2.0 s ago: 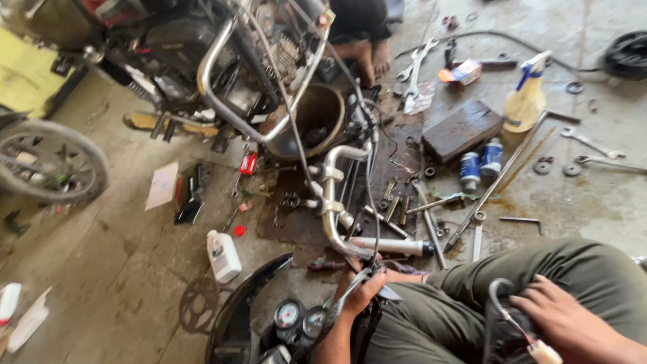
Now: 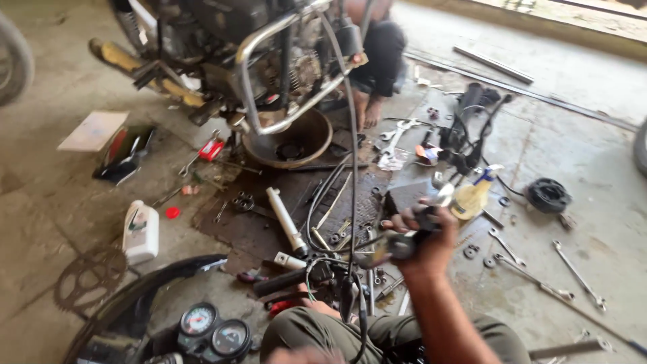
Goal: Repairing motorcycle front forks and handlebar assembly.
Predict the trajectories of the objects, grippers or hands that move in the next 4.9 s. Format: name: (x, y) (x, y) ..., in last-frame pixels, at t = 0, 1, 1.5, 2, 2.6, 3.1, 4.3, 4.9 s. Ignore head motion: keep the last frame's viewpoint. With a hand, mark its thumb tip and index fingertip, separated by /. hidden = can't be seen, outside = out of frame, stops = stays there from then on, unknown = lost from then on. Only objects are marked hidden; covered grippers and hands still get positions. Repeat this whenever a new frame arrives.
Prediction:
chrome motorcycle handlebar with grips and cables: (372, 259) (390, 204) (379, 208) (372, 201) (401, 181) (420, 171) (381, 202) (339, 191)
left hand: (310, 357)/(291, 312) (362, 240)/(359, 228) (345, 240)/(342, 228) (339, 235)/(337, 226) (373, 213)/(372, 201) (407, 195)/(398, 173) (383, 188)/(389, 192) (348, 180)/(345, 180)
right hand: (436, 208)/(420, 203) (462, 220)/(463, 209) (499, 189)/(494, 188) (469, 75)/(471, 54) (483, 170)/(455, 166) (459, 124)/(501, 61) (481, 300)/(453, 284) (461, 255)/(464, 256)

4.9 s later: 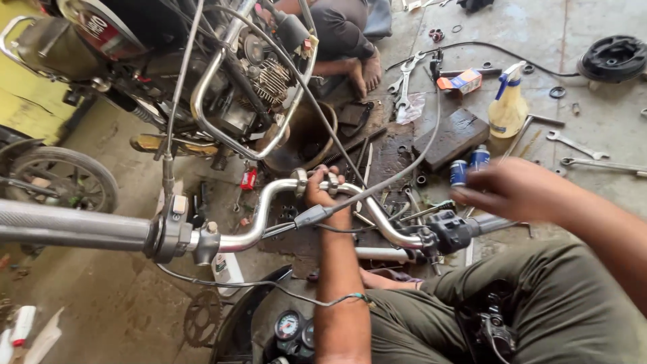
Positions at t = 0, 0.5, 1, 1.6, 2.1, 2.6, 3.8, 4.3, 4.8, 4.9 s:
chrome motorcycle handlebar with grips and cables: (315, 184) (309, 179) (346, 175) (342, 174) (344, 163) (335, 177) (351, 184) (341, 206) (372, 231) (369, 231)
black top fork clamp with ignition switch: (493, 326) (493, 326) (493, 326) (499, 329) (486, 325) (472, 320) (333, 262) (344, 237) (396, 236) (392, 246)
left hand: (319, 169)/(317, 170) (313, 170)/(312, 174) (344, 171)/(352, 170) (358, 169)/(357, 162) (347, 161)/(343, 145) (352, 173)/(346, 159) (366, 180)/(344, 174) (365, 205)/(352, 196) (374, 242)/(373, 211) (366, 245)/(369, 215)
right hand: (451, 203)/(461, 199) (368, 180)/(384, 184) (447, 188)/(451, 176) (515, 329)/(509, 291) unknown

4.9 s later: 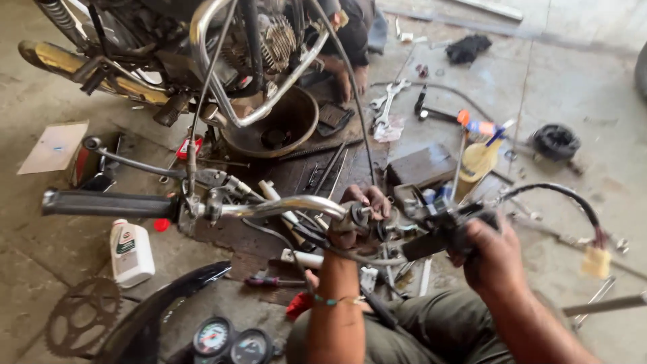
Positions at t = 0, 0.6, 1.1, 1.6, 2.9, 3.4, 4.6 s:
chrome motorcycle handlebar with grips and cables: (362, 218) (342, 211) (330, 210) (326, 203) (315, 196) (336, 209) (291, 193)
black top fork clamp with ignition switch: (445, 227) (370, 233) (351, 228) (347, 220) (349, 221) (364, 237) (348, 228)
left hand: (356, 232)/(366, 202) (349, 199)/(370, 197) (350, 211)/(364, 195) (330, 223)/(344, 205) (314, 219)/(328, 210) (326, 217)/(333, 203) (335, 193)/(329, 195)
right hand: (476, 225)/(464, 221) (382, 296)/(400, 246) (345, 292)/(370, 233) (343, 287)/(363, 220) (357, 278)/(375, 217) (372, 279)/(391, 221) (358, 248)/(369, 208)

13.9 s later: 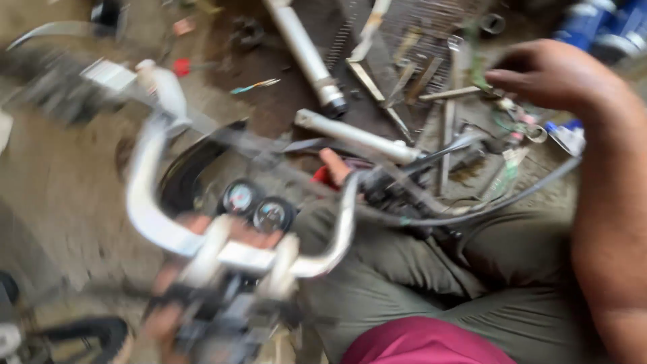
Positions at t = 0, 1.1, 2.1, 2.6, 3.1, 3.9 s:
chrome motorcycle handlebar with grips and cables: hidden (208, 163) (383, 125) (507, 37) (413, 100) (351, 138)
black top fork clamp with ignition switch: hidden (317, 223) hidden hidden (463, 181) (391, 202)
right hand: (488, 82)/(493, 82) outside unknown

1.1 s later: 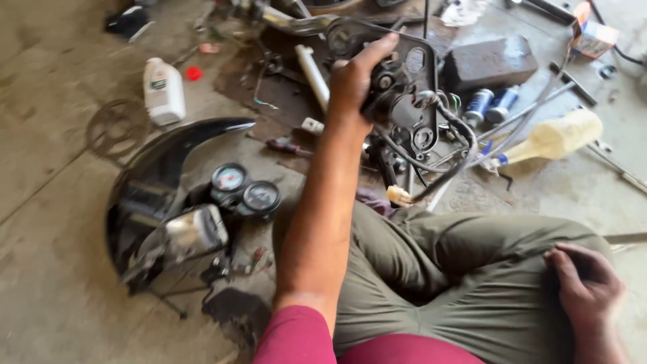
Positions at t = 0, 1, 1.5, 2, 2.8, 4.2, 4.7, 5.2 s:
chrome motorcycle handlebar with grips and cables: (349, 40) (418, 62) (455, 64) (428, 60) (384, 89) hidden hidden (375, 81)
black top fork clamp with ignition switch: (396, 86) hidden hidden (455, 94) (402, 133) hidden hidden (381, 113)
yellow spray bottle with blue trigger: (558, 136) (558, 136) (558, 136) (558, 136) (558, 136) outside outside outside
left hand: (395, 41)/(397, 52) (438, 97)/(429, 94) (486, 118)/(484, 122) (457, 107)/(456, 79) (395, 107)/(397, 95) unknown

